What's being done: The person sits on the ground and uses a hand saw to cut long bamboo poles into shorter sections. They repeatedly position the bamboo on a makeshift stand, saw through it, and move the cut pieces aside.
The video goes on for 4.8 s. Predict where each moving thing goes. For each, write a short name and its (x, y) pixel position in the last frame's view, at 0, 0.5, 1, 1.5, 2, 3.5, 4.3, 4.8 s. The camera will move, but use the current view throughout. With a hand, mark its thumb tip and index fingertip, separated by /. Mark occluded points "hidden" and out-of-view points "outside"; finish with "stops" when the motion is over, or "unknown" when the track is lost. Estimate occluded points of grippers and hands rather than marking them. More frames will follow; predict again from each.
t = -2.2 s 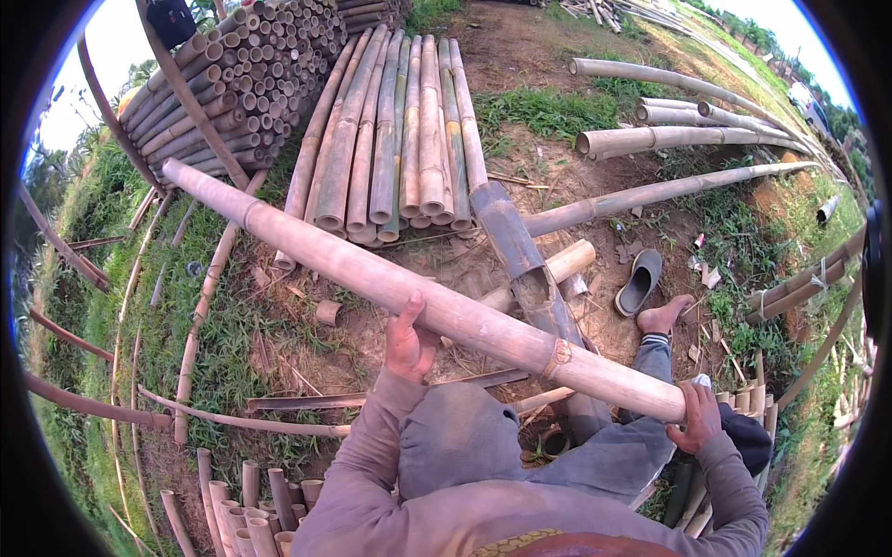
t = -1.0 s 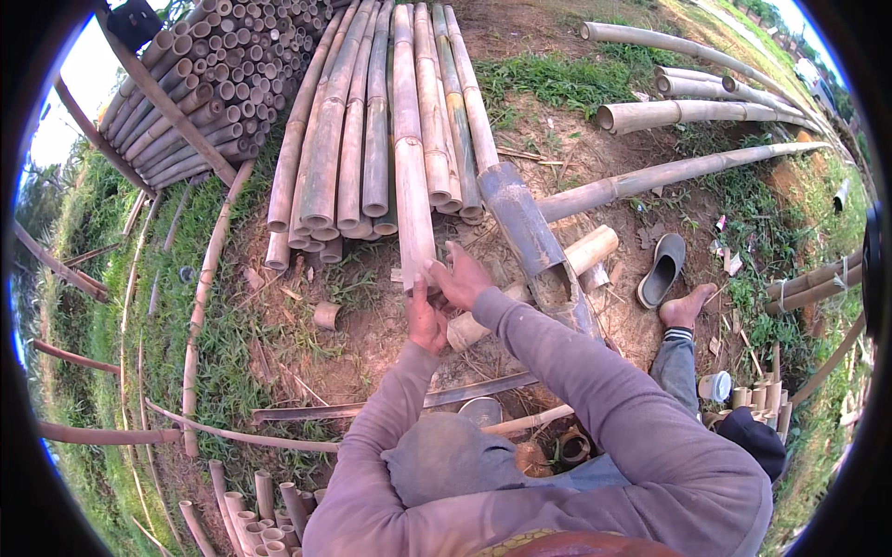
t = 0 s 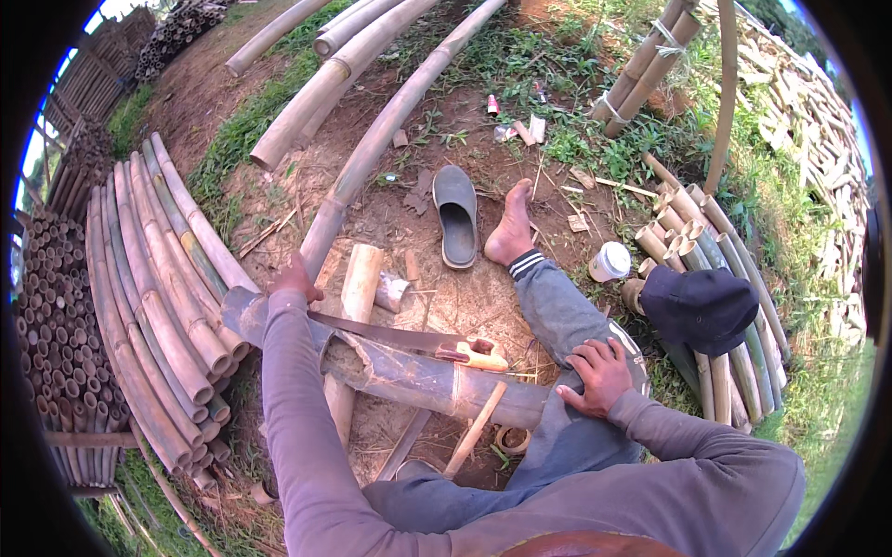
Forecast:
long bamboo pole: (383, 128) (449, 92) (372, 235) outside (335, 350) outside (310, 428) (319, 419)
thin bamboo measuring strip: (467, 446) (467, 446) (467, 446) (467, 446) (378, 555) (316, 517) (332, 478) (308, 441)
left hand: (320, 295)/(293, 258) (309, 287)/(286, 261) (273, 539)/(243, 529) outside/(274, 539) outside/(251, 548) outside/(275, 552) outside/(275, 540) (320, 469)/(269, 457)
right hand: (563, 392)/(573, 360) (563, 389)/(575, 360) (506, 321)/(516, 292) (267, 441)/(281, 424) (482, 462)/(459, 438) (437, 364)/(406, 350) (408, 348)/(377, 338) (369, 331)/(344, 318)

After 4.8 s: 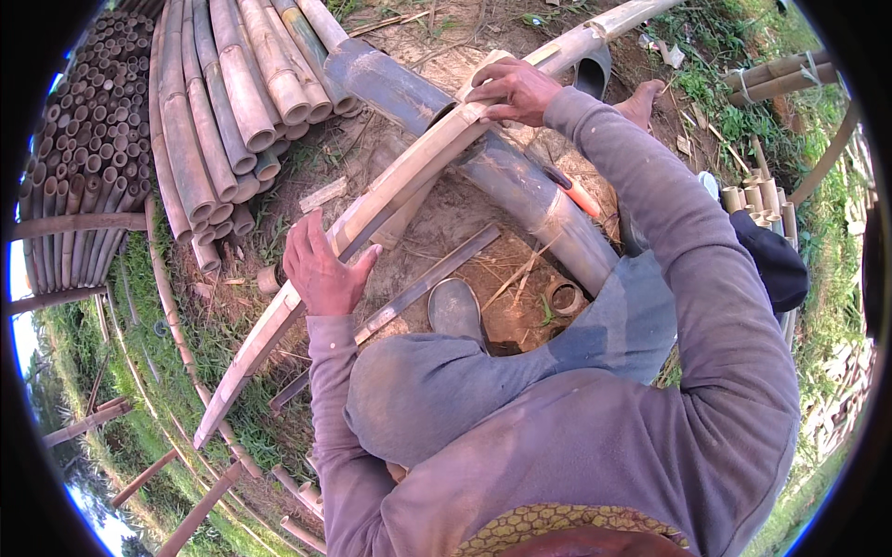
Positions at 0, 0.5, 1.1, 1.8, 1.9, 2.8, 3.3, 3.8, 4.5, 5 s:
long bamboo pole: (467, 123) (492, 103) (505, 95) (430, 150) (431, 150) (445, 140) (521, 94) (533, 87) (528, 88) (523, 90)
thin bamboo measuring strip: (355, 223) (381, 200) (385, 193) (318, 281) (319, 281) (324, 293) (394, 194) (401, 186) stops
hand saw with orange handle: (551, 173) (533, 152) (564, 157) (562, 147) (560, 147) (592, 157) (646, 169) (648, 188) (632, 190) (628, 193)
left hand: (367, 245)/(319, 210) (371, 232)/(349, 192) (373, 222)/(350, 194) (393, 218)/(380, 191) (394, 220)/(382, 193) (391, 226)/(381, 196) (374, 215)/(363, 186) (367, 212)/(356, 186) stops
right hand: (489, 117)/(468, 97) (552, 165)/(564, 148) (596, 199)/(600, 201) (601, 186)/(605, 199) (602, 185)/(605, 200) (631, 201)/(632, 218) (671, 227)/(662, 244) (697, 267)/(697, 273) (680, 266)/(683, 276) (680, 268)/(682, 276)

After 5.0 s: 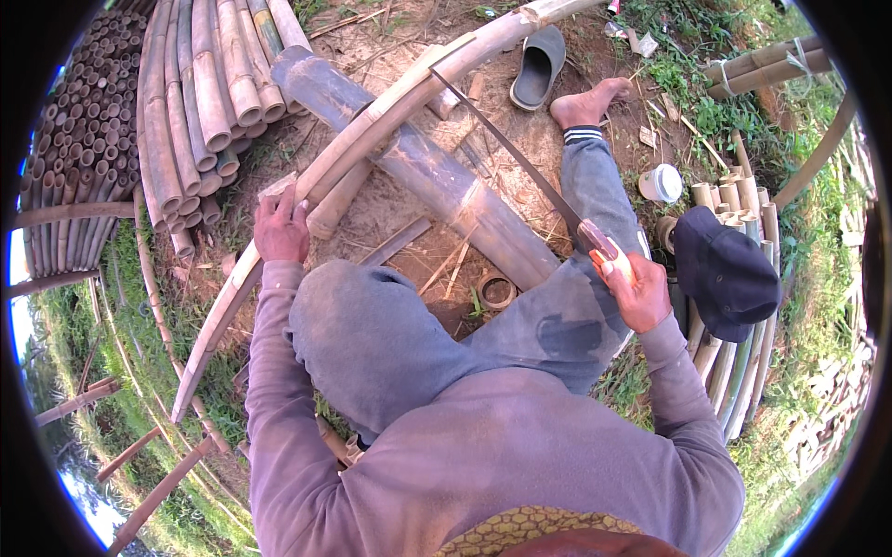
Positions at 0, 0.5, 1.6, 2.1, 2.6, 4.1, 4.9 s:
long bamboo pole: (422, 86) (412, 88) (434, 71) (432, 74) (434, 73) (412, 109) (412, 104)
thin bamboo measuring strip: (307, 182) (375, 264) (410, 300) stops
hand saw with orange handle: (544, 185) (615, 164) (480, 117) (471, 106) (464, 93) (433, 121) (462, 152)
left hand: (303, 208)/(293, 184) (325, 282)/(316, 261) (425, 76)/(402, 95) (426, 80)/(401, 100) (429, 77)/(402, 94) (330, 218)/(306, 191) (346, 199)/(326, 173)
right hand: (609, 269)/(614, 278) (632, 299)/(634, 265) (535, 196)/(552, 159) (536, 184)/(546, 151) (524, 164)/(533, 133) (494, 193)/(503, 162) (524, 230)/(534, 198)

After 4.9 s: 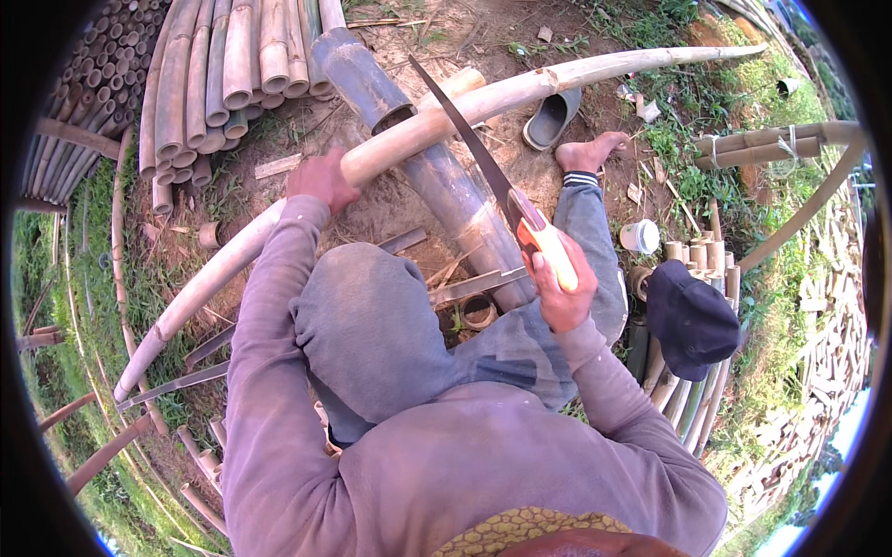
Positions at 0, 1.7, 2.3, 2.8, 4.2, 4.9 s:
hand saw with orange handle: (491, 170) (480, 153) (464, 121) (493, 175) (458, 122) (506, 205)
right hand: (533, 252)/(545, 225) (516, 224)/(526, 197) (504, 189)/(513, 165) (538, 251)/(548, 224) (498, 184)/(507, 161) (545, 283)/(556, 254)

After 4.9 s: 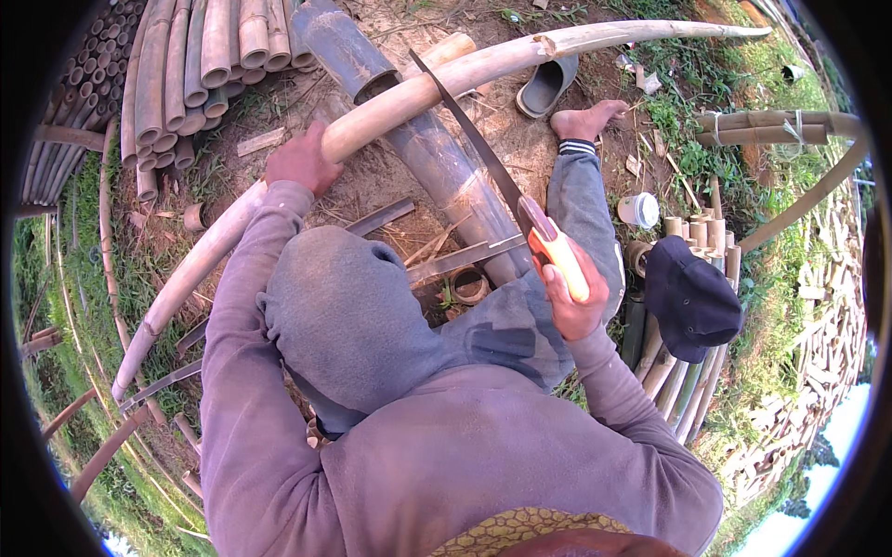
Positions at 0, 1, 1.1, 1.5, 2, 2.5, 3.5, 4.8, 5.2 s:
long bamboo pole: (439, 85) (439, 80) (441, 83) (438, 81) (441, 81) (445, 84) (438, 87) (632, 36) (632, 36)
cut pale bamboo section: hidden hidden hidden hidden hidden hidden hidden (243, 213) (207, 287)
hand saw with orange handle: (499, 174) (442, 86) (486, 157) (435, 67) (439, 68) (455, 95) (499, 185) (540, 142) (524, 143)
left hand: (338, 162)/(319, 134) (337, 160)/(320, 131) (340, 162)/(321, 134) (342, 161)/(322, 132) (342, 162)/(324, 132) (345, 163)/(326, 131) (341, 166)/(320, 138) (338, 174)/(320, 141) (339, 218)/(318, 171)
right hand: (540, 259)/(552, 227) (486, 154)/(497, 129) (525, 235)/(534, 207) (467, 119)/(478, 101) (472, 122)/(482, 103) (490, 156)/(498, 135) (538, 257)/(547, 228) (531, 222)/(559, 193) (435, 191)/(410, 147)

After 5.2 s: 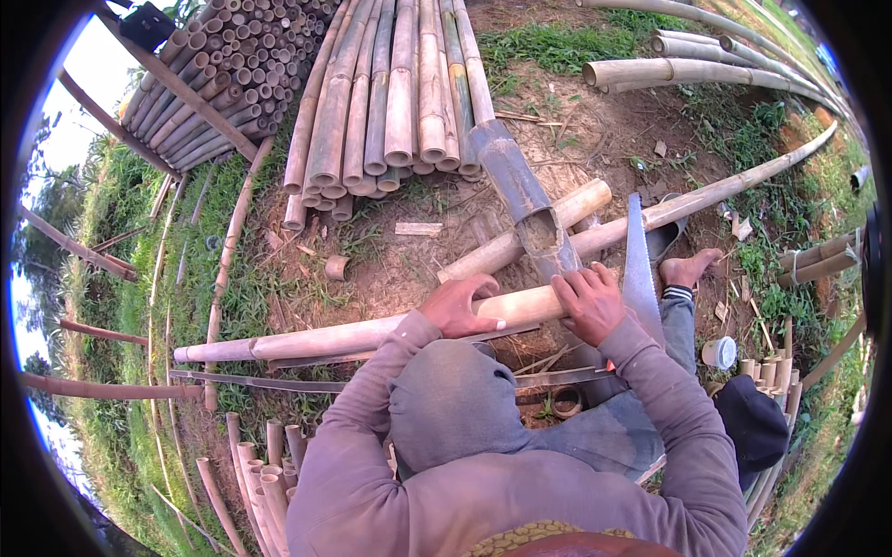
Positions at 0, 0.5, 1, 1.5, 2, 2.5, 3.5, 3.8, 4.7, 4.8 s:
long bamboo pole: (711, 195) (711, 195) (711, 195) (711, 195) (711, 195) (711, 195) (711, 195) (712, 205) (657, 200) (558, 221)
cut pale bamboo section: (376, 333) (395, 328) (482, 157) (439, 118) (367, 101) (380, 81) (426, 74) stops
hand saw with orange handle: (638, 285) (638, 285) (638, 285) (638, 285) (638, 285) (638, 285) (638, 285) (651, 293) (726, 343) (721, 342)
left hand: (491, 319)/(480, 276) (334, 320)/(350, 309) (488, 134)/(483, 138) (461, 196)/(447, 181) (366, 197)/(388, 194) (363, 152)/(380, 165) (519, 180)/(508, 169) (583, 259)/(581, 231) (340, 296)/(339, 263) (280, 326)/(272, 297)
right hand: (567, 317)/(559, 278) (652, 339)/(658, 303) (677, 434)/(704, 399) (497, 300)/(520, 275) (452, 271)/(465, 245) (539, 378)/(547, 359) (555, 391)/(565, 367) (598, 359)/(619, 345) (687, 357)/(701, 362) (684, 357)/(696, 362)

